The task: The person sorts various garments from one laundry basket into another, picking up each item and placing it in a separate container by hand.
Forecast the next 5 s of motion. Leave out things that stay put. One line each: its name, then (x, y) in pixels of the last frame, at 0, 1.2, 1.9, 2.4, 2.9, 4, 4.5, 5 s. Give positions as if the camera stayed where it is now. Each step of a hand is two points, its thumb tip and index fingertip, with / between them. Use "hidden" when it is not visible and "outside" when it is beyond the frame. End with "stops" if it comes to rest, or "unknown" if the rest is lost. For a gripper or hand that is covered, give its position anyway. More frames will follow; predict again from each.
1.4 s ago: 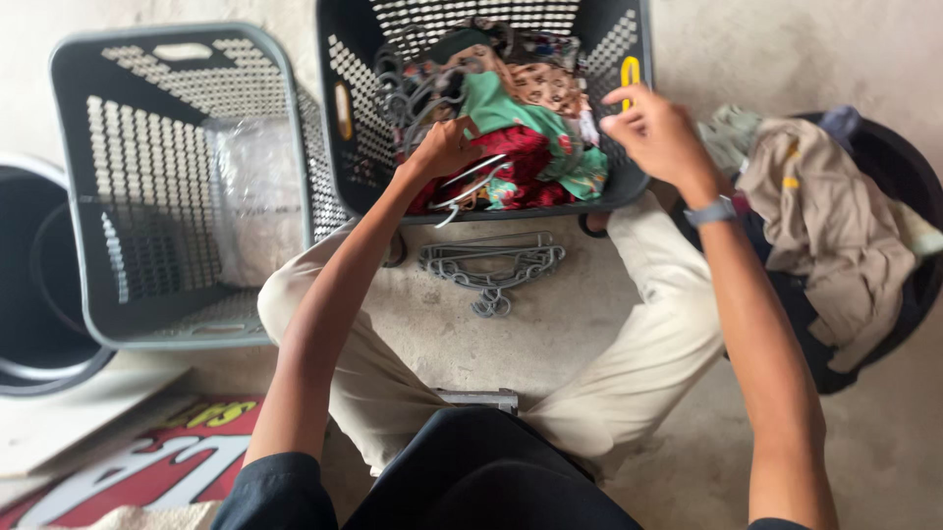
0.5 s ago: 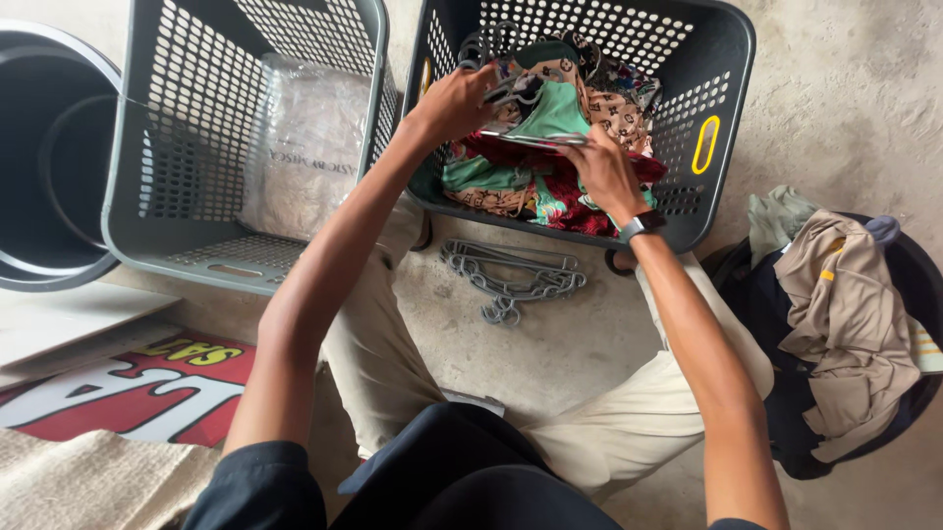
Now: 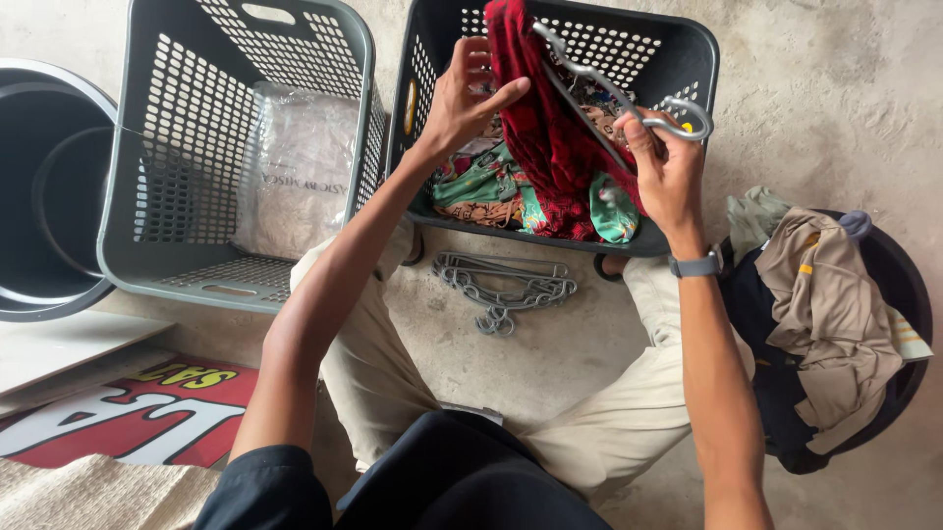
red and black patterned garment: (545, 132) (555, 177) (534, 157) (538, 159) (536, 158) (653, 118) (617, 104) (565, 156)
gray plastic hanger: (616, 110) (768, 159) (514, 271) (505, 274) (505, 274) hidden hidden hidden
left hand: (526, 92)/(491, 51) (546, 100)/(536, 115) (501, 46)/(496, 60) (493, 51)/(481, 58) (496, 58)/(482, 70) unknown
right hand: (630, 122)/(619, 122) (799, 134)/(761, 184) (515, 307)/(499, 284) (511, 307)/(496, 290) (512, 299)/(497, 281) (579, 154)/(600, 137) (573, 174)/(581, 167) (609, 143)/(595, 134)

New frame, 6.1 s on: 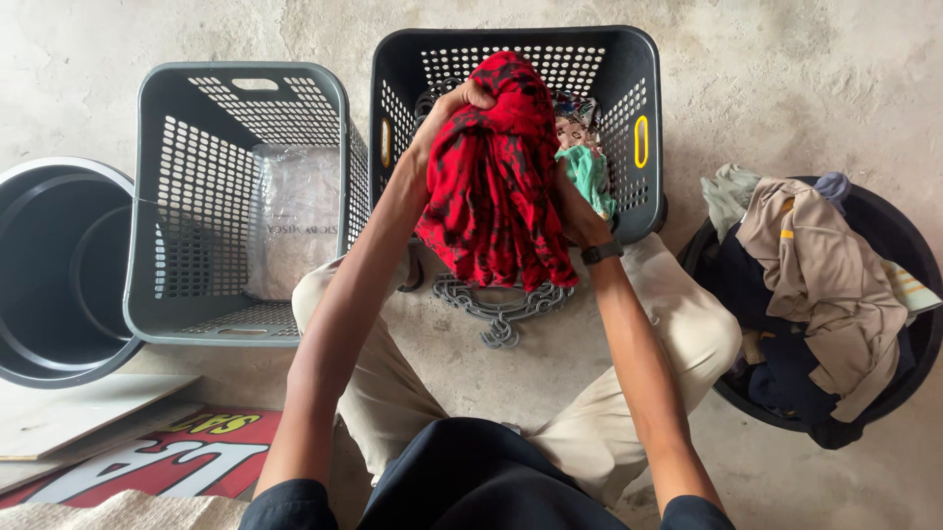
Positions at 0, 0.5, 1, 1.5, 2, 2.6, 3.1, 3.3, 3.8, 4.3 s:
red and black patterned garment: (498, 177) (482, 181) (528, 167) (913, 270) (814, 350) (836, 351) stops
green floral garment: (586, 177) (586, 177) (586, 177) (586, 177) (586, 177) (586, 177) (586, 177) (500, 153) (501, 164) (511, 207)
gray plastic hanger: hidden hidden hidden hidden hidden hidden (460, 160) (459, 157) (518, 127) (569, 131)
left hand: (490, 100)/(494, 98) (451, 121)/(464, 114) (530, 90)/(533, 74) (864, 160)/(863, 133) (748, 294)/(728, 285) (530, 197)/(520, 191) (441, 197)/(426, 181) (447, 194)/(431, 178) (498, 139)/(494, 144) (533, 126)/(521, 73)
right hand: (568, 158)/(530, 158) (547, 179)/(529, 182) (541, 186)/(554, 138) (936, 285)/outside (821, 352)/(866, 325) (610, 186)/(612, 163) (516, 250)/(513, 225) (514, 250)/(512, 226) (506, 142)/(533, 116) (561, 107)/(568, 120)

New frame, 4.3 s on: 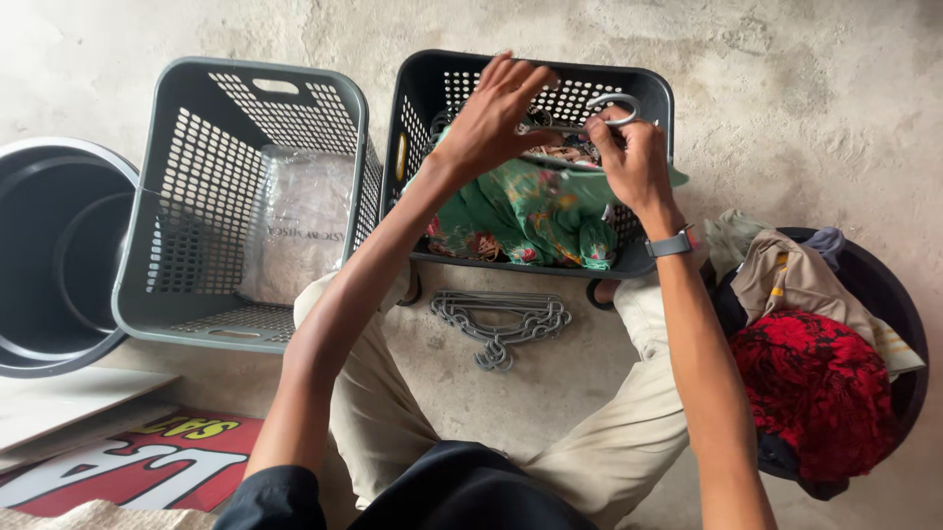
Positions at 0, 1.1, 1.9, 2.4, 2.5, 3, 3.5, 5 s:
green floral garment: (538, 206) (563, 207) (535, 216) (529, 199) (522, 201) (532, 193) (552, 183) (681, 151)
gray plastic hanger: (592, 144) (701, 130) (582, 252) (512, 340) (506, 324) (523, 304) (506, 304) hidden
left hand: (560, 135)/(554, 85) (502, 124)/(505, 139) (484, 232)/(466, 216) (543, 191)/(527, 177) (540, 190)/(523, 176) (539, 189)/(525, 174) (553, 193)/(537, 182) unknown
right hand: (590, 119)/(592, 133) (715, 131)/(699, 160) (597, 246)/(585, 248) (519, 339)/(515, 339) (518, 344)/(512, 344) (503, 333)/(504, 328) (500, 330)/(498, 323) (683, 174)/(672, 155)

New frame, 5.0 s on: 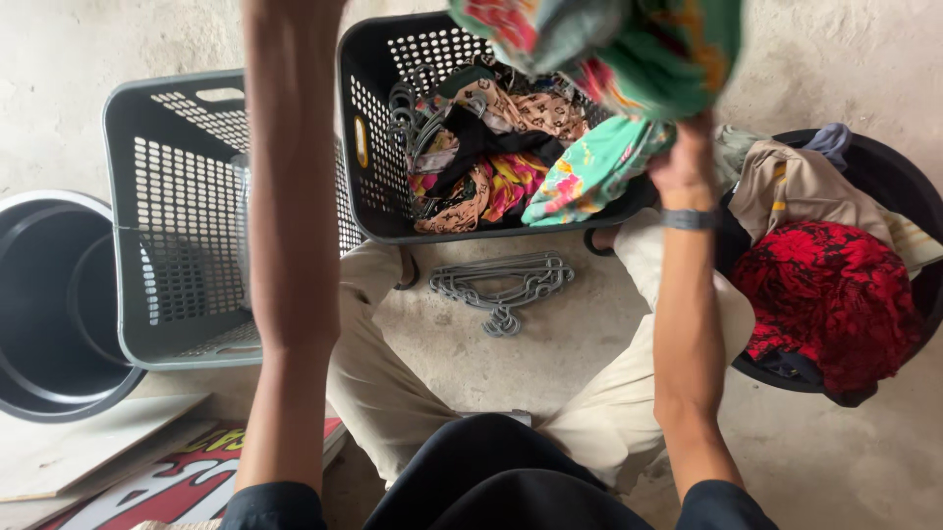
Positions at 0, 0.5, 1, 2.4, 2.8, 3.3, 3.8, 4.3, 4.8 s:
green floral garment: (626, 81) (548, 89) (761, 110) (853, 277) stops
black garment with pink and yellow print: (486, 165) (486, 165) (486, 165) (486, 165) (486, 165) (534, 179) (528, 170) (543, 169) (540, 186)
gray plastic hanger: hidden hidden hidden hidden hidden (448, 142) (460, 119) (560, 67) (575, 125)
right hand: (640, 106)/(626, 86) (611, 164)/(623, 154) outside (824, 190)/(841, 176) (547, 181)/(549, 165) (514, 230)/(517, 215) (519, 230)/(523, 216) (571, 103)/(618, 73) (576, 136)/(569, 135)

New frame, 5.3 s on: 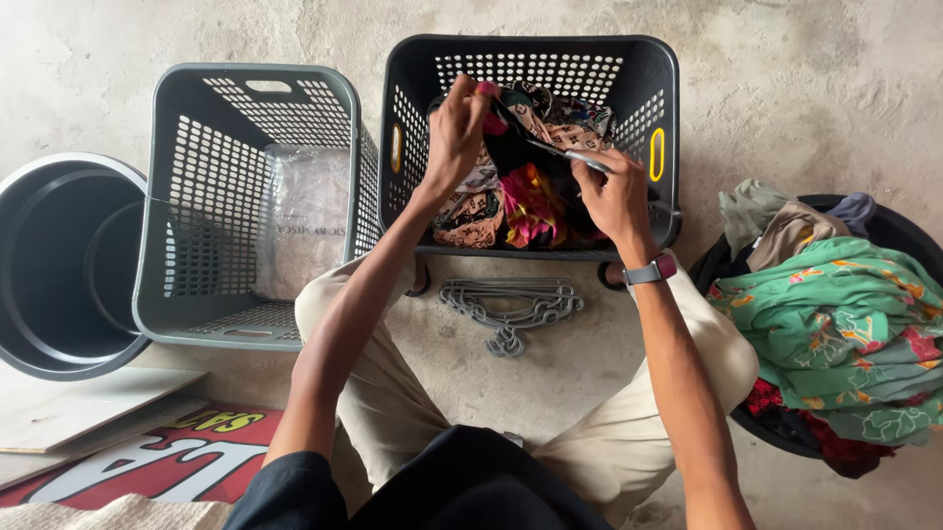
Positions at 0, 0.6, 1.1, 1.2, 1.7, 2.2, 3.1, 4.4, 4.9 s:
black garment with pink and yellow print: (528, 180) (535, 204) (564, 226) (563, 227) (532, 194) (518, 170) (525, 155) (536, 137) (475, 153)
gray plastic hanger: (575, 155) (678, 117) (730, 157) (719, 130) (660, 155) (525, 285) (511, 287) hidden hidden
left hand: (479, 97)/(484, 103) (517, 135)/(518, 125) (578, 228)/(575, 202) (580, 216)/(576, 202) (531, 139)/(533, 151) (528, 106)/(513, 117) (537, 114)/(522, 129) unknown
right hand: (577, 158)/(578, 151) (690, 143)/(669, 168) (691, 149)/(682, 187) (678, 152)/(674, 183) (735, 129)/(693, 167) (514, 287)/(499, 272) (519, 314)/(504, 300) (583, 220)/(571, 228) (577, 230)/(565, 233)

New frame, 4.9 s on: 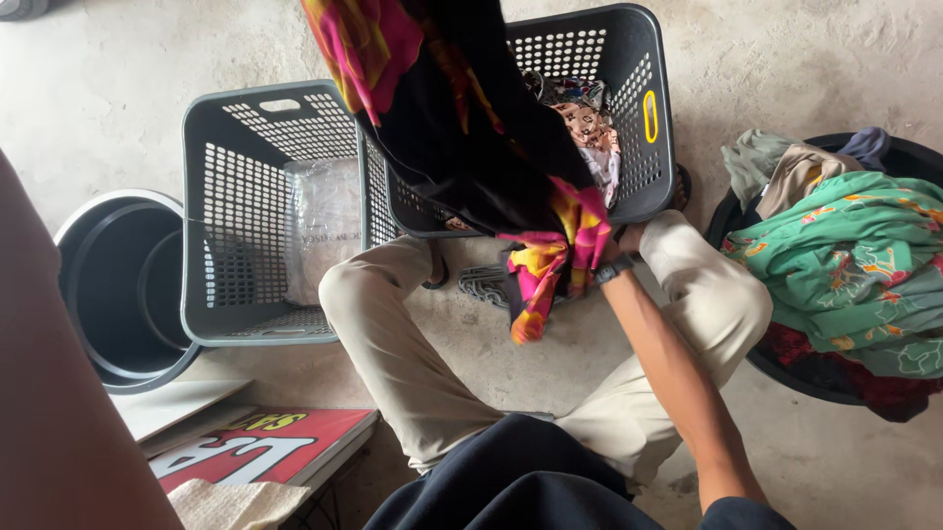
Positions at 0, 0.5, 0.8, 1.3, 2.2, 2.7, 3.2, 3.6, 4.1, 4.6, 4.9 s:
black garment with pink and yellow print: (471, 147) (560, 160) (578, 176) (580, 214) (862, 254) (873, 273) stops
pale lavender floral garment: (598, 165) (598, 165) (598, 165) (598, 165) (598, 165) (598, 165) (539, 159) (543, 159) (527, 144) (527, 184) (525, 161)
gray plastic hanger: hidden hidden hidden hidden hidden hidden (465, 142) (471, 142) (511, 81) (547, 143) (583, 128)
right hand: (581, 210)/(570, 215) (583, 184)/(568, 186) (588, 159)/(571, 157) (636, 178)/(620, 178) outside (674, 176)/(673, 156) (509, 221)/(520, 214) (511, 223)/(521, 217) (535, 127)/(552, 101) (525, 151)/(527, 139) (570, 133)/(572, 132)

